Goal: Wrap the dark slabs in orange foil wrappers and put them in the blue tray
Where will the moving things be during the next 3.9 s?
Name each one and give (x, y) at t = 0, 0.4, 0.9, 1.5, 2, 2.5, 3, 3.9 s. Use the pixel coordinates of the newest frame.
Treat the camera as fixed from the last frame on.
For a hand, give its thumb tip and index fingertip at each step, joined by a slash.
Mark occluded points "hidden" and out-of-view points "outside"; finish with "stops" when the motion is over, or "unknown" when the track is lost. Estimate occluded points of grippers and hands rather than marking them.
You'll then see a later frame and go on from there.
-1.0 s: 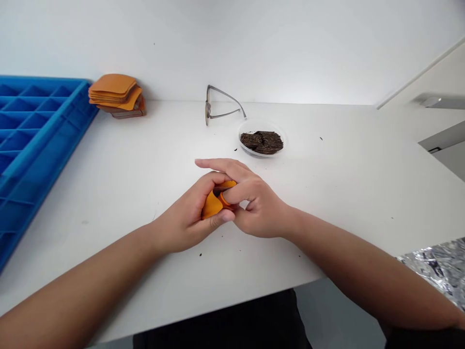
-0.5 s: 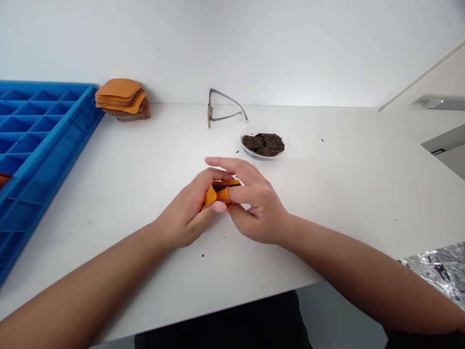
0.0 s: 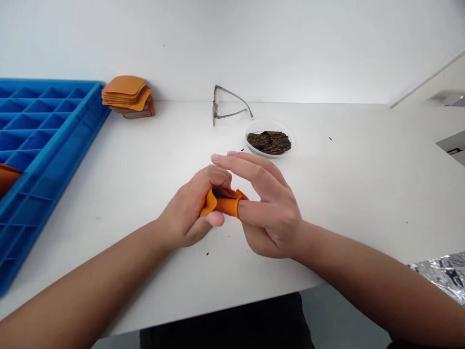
orange foil wrapper: (215, 199) (208, 197) (212, 193) (212, 184) (213, 178) (213, 183) (220, 187) (219, 189)
left hand: (222, 228)/(227, 196) (216, 214)/(225, 193) (223, 218)/(223, 189) (221, 197)/(222, 182) (211, 186)/(218, 176) (211, 193)/(217, 181) (219, 195)/(225, 185) (218, 205)/(225, 184)
right hand: (246, 199)/(228, 215) (242, 203)/(212, 214) (244, 196)/(230, 213) (241, 195)/(222, 204) (303, 111)/(298, 100) (271, 129)/(270, 133) (262, 130)/(280, 134) (284, 79)/(280, 94)

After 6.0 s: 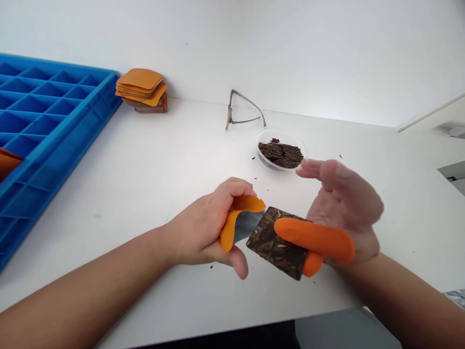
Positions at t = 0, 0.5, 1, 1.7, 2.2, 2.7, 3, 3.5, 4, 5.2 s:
orange foil wrapper: (240, 220) (240, 222) (243, 223) (236, 216) (239, 214) (241, 222) (242, 225) (239, 221) (242, 221) (245, 211)
dark pressed slab: (279, 242) (270, 254) (300, 257) (253, 222) (282, 221) (283, 247) (277, 261) (262, 234) (250, 225) hidden
left hand: (252, 286)/(253, 199) (255, 293)/(254, 202) (257, 297)/(253, 201) (249, 276)/(255, 204) (251, 275)/(254, 196) (248, 302)/(256, 199) (246, 322)/(258, 203) (252, 301)/(258, 202) (254, 288)/(259, 202) (256, 216)/(262, 206)
right hand: (279, 221)/(286, 212) (244, 225)/(239, 194) (301, 211)/(323, 164) (268, 210)/(253, 212) (279, 207)/(266, 205) (275, 220)/(264, 221) (273, 222)/(263, 233) (270, 229)/(258, 215) (266, 228)/(256, 225) (274, 204)/(259, 201)

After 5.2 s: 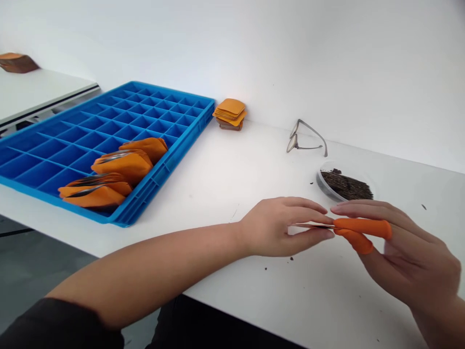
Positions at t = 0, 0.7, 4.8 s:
orange foil wrapper: (314, 226) (312, 214) (89, 160)
left hand: (330, 233)/(333, 227) (329, 219)/(327, 211) unknown
right hand: (345, 229)/(339, 221) (341, 223)/(339, 213) (109, 158)/(106, 170)

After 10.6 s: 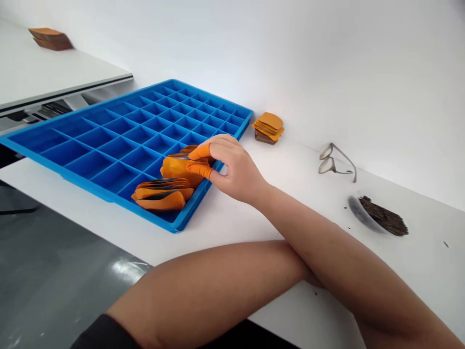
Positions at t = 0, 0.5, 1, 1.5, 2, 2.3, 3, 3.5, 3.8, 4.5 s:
right hand: (202, 165)/(192, 161) (239, 134)/(235, 135) outside/(443, 157) outside (454, 219)/(433, 210) (440, 196)/(425, 190) (385, 207)/(378, 206) (382, 193)/(379, 201) (388, 196)/(378, 196) (388, 193)/(380, 193)

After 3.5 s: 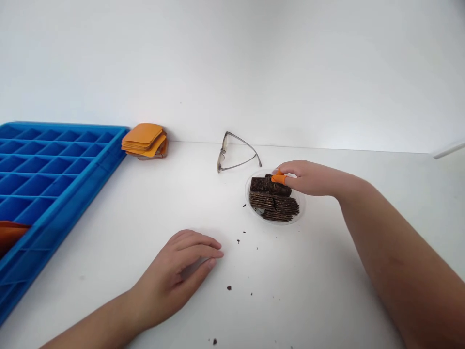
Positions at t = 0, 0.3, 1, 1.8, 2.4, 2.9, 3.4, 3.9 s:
dark pressed slab: hidden (272, 182) (274, 178) (277, 169) (272, 177) (270, 173) (271, 179) (272, 177)
left hand: (209, 259)/(223, 255) (209, 257)/(222, 252) (209, 257)/(223, 252) (198, 253)/(223, 257) (197, 237)/(210, 232) (200, 240)/(213, 236) (198, 229)/(205, 225) (199, 230)/(206, 226)
right hand: (276, 179)/(280, 186) (279, 183)/(277, 182) (281, 177)/(280, 177) (282, 164)/(280, 166) (279, 171)/(277, 171) (278, 168)/(273, 167) (274, 173)/(272, 172) (276, 175)/(276, 174)

